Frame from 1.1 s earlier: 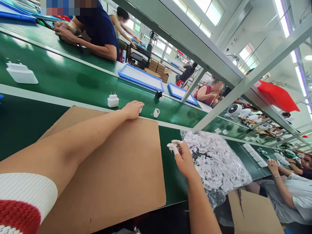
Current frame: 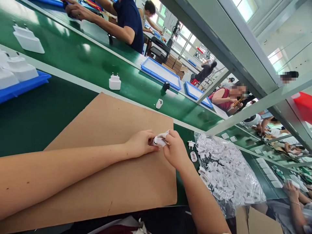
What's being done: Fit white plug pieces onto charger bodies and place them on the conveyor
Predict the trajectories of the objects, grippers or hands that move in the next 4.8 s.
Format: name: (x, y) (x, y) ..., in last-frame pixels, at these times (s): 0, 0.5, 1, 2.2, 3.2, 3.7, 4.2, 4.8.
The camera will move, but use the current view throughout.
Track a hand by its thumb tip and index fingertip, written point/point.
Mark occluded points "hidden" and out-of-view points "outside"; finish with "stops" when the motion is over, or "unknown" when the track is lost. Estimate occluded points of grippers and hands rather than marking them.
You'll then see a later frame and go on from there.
white charger body: (157, 141) (152, 141) (152, 142) (119, 76) stops
white charger body: (159, 103) (159, 103) (159, 103) (128, 85) (161, 145) (159, 143) (165, 147) (159, 101)
white two-pin plug piece: (160, 139) (153, 138) (154, 139) (128, 87) stops
white two-pin plug piece: (191, 144) (191, 144) (191, 144) (182, 138) (164, 142) (162, 141) (166, 143) (160, 97)
white two-pin plug piece: (194, 157) (194, 157) (194, 157) (194, 157) (194, 157) (194, 157) (194, 157) (181, 147)
left hand: (161, 147)/(155, 146) (160, 147)/(154, 146) (160, 147)/(153, 146) (135, 90)/(123, 84) (162, 149)/(156, 147) (161, 149)/(156, 147) (163, 149)/(158, 147) (153, 103)/(149, 100)
right hand: (167, 144)/(159, 143) (169, 143)/(164, 144) (166, 143)/(161, 144) (180, 136)/(178, 132) (165, 146)/(159, 146) (167, 146)/(161, 145) (168, 147)/(165, 139) (184, 152)/(184, 146)

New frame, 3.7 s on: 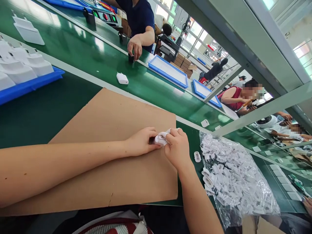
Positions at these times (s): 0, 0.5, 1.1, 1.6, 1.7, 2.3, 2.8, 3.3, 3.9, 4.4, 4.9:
white charger body: (158, 140) (165, 143) (162, 97) (164, 94) stops
white charger body: (205, 123) (205, 123) (205, 123) (205, 123) (205, 123) (188, 131) (171, 147) (163, 145) (160, 145) stops
white two-pin plug piece: (162, 138) (167, 140) (163, 93) (167, 89) stops
white two-pin plug piece: (197, 157) (197, 157) (185, 146) (176, 143) (176, 143) (172, 150) (178, 143) (171, 144) (164, 144) stops
left hand: (162, 146)/(158, 144) (164, 147)/(160, 145) (157, 100)/(153, 97) (178, 111)/(183, 101) (182, 115)/(188, 105) (177, 132)/(173, 126) (169, 152)/(168, 144) (166, 152)/(165, 147) (165, 152)/(161, 150) (164, 152)/(159, 150) (164, 151)/(157, 150)
right hand: (169, 144)/(163, 142) (169, 145)/(167, 137) (186, 151)/(187, 145) (174, 141)/(176, 137) (173, 142)/(174, 140) (170, 151)/(170, 143) (175, 142)/(175, 141) (172, 145)/(173, 140) (167, 144)/(161, 141) (170, 146)/(162, 144) (170, 147)/(162, 144)

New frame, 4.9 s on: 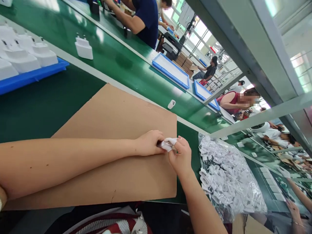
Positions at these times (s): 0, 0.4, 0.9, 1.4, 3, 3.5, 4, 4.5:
white charger body: (164, 145) (174, 134) (155, 88) (144, 85) (144, 85) hidden hidden hidden
white charger body: (172, 104) (172, 104) (172, 104) (173, 112) (166, 144) (169, 146) (166, 145) (164, 144)
white two-pin plug piece: (168, 144) (173, 131) (155, 84) (146, 79) (146, 79) hidden hidden hidden
white two-pin plug piece: hidden hidden (215, 165) (183, 156) (169, 143) (168, 141) (166, 141) (164, 140)
clear plastic bag of white plug pieces: (228, 175) (228, 175) (228, 175) (228, 175) (228, 175) (228, 175) (220, 169) (220, 168)
left hand: (167, 150)/(160, 149) (172, 135)/(167, 132) (159, 91)/(153, 84) (169, 114)/(169, 109) (168, 149)/(163, 148) (170, 150)/(167, 143) unknown
right hand: (173, 146)/(166, 144) (191, 152)/(192, 145) (210, 164)/(208, 161) (184, 156)/(179, 150) (172, 148)/(168, 147) (236, 199)/(240, 195) (256, 197)/(256, 199) (273, 201)/(268, 202)

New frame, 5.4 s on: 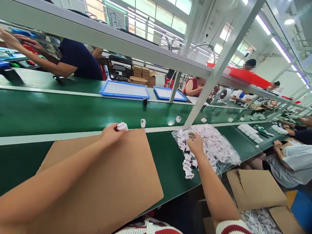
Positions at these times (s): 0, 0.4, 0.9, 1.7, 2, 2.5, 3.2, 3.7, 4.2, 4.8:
white charger body: (122, 127) (117, 120) (42, 126) stops
white charger body: (143, 123) (143, 123) (131, 124) (110, 160) (101, 162) (95, 162) (103, 162) (111, 121) (4, 121) (4, 121)
white charger body: (178, 119) (178, 119) (178, 119) (178, 119) (178, 119) (178, 119) (178, 119) (178, 119) (133, 119) (132, 152)
white two-pin plug piece: (121, 124) (117, 117) (96, 118) stops
white two-pin plug piece: (191, 136) (155, 139) (153, 144) (139, 151) (129, 154) (128, 153) (131, 154) (113, 119) (98, 116) (98, 116)
white two-pin plug piece: hidden hidden hidden hidden hidden hidden hidden (182, 165) (159, 145) (148, 151)
left hand: (128, 127)/(123, 128) (123, 121)/(113, 111) (136, 128)/(136, 127) (134, 160)/(133, 158) (133, 160)/(130, 161) (133, 160)/(132, 161) (134, 158)/(132, 159) (119, 121)/(114, 122) (137, 119)/(131, 119) (136, 154)/(139, 148)
right hand: (187, 138)/(186, 134) (157, 139)/(156, 135) (151, 143)/(152, 144) (141, 151)/(139, 150) (138, 155)/(130, 156) (139, 154)/(132, 157) (138, 158)/(138, 147) (184, 167)/(181, 162) (164, 157)/(163, 153) (148, 149)/(149, 143)

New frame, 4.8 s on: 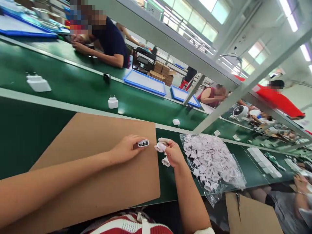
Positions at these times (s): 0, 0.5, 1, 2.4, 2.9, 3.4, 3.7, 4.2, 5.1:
white charger body: (143, 143) (142, 150) (142, 149) (134, 113) (120, 105) stops
white charger body: (176, 122) (176, 122) (176, 122) (176, 122) (176, 122) (155, 135) (139, 146) (142, 151) (146, 150)
white two-pin plug piece: (160, 147) (149, 147) (135, 144) (133, 109) (122, 100) stops
white two-pin plug piece: hidden hidden hidden (160, 146) (143, 146) (150, 141) (154, 145) (156, 153) (152, 149)
left hand: (145, 146)/(149, 141) (140, 152)/(140, 149) (140, 152)/(139, 150) (136, 117)/(133, 117) (150, 113)/(148, 107) unknown
right hand: (158, 145)/(159, 139) (151, 147)/(151, 144) (146, 147)/(141, 145) (158, 147)/(158, 140) (151, 149)/(152, 143) (158, 139)/(159, 138) (155, 139)/(155, 141) (150, 152)/(150, 146) (145, 149)/(137, 144)

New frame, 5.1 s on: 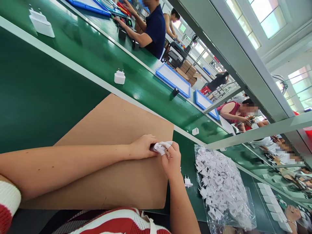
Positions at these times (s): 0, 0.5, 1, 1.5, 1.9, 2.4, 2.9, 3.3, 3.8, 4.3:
white charger body: (156, 148) (159, 147) (158, 148) (158, 148) (152, 137) (148, 98) (139, 92) stops
white charger body: (195, 131) (195, 131) (195, 131) (195, 131) (195, 131) (195, 131) (173, 135) (152, 139) (159, 150) (160, 151)
white two-pin plug piece: (160, 147) (163, 146) (162, 147) (161, 147) (153, 134) (149, 95) (140, 87) stops
white two-pin plug piece: hidden hidden hidden hidden hidden (175, 169) (183, 163) (179, 162) (164, 151) (163, 151)
left hand: (160, 153)/(154, 151) (160, 153)/(154, 152) (159, 153)/(154, 151) (159, 153)/(152, 152) (162, 145)/(162, 138) (167, 108)/(163, 99) unknown
right hand: (165, 151)/(159, 144) (165, 149)/(160, 146) (167, 153)/(163, 153) (165, 153)/(161, 154) (172, 170)/(175, 158) (173, 167)/(175, 164) (180, 167)/(179, 163) (179, 164)/(180, 156) (167, 158)/(160, 149) (167, 158)/(159, 154)

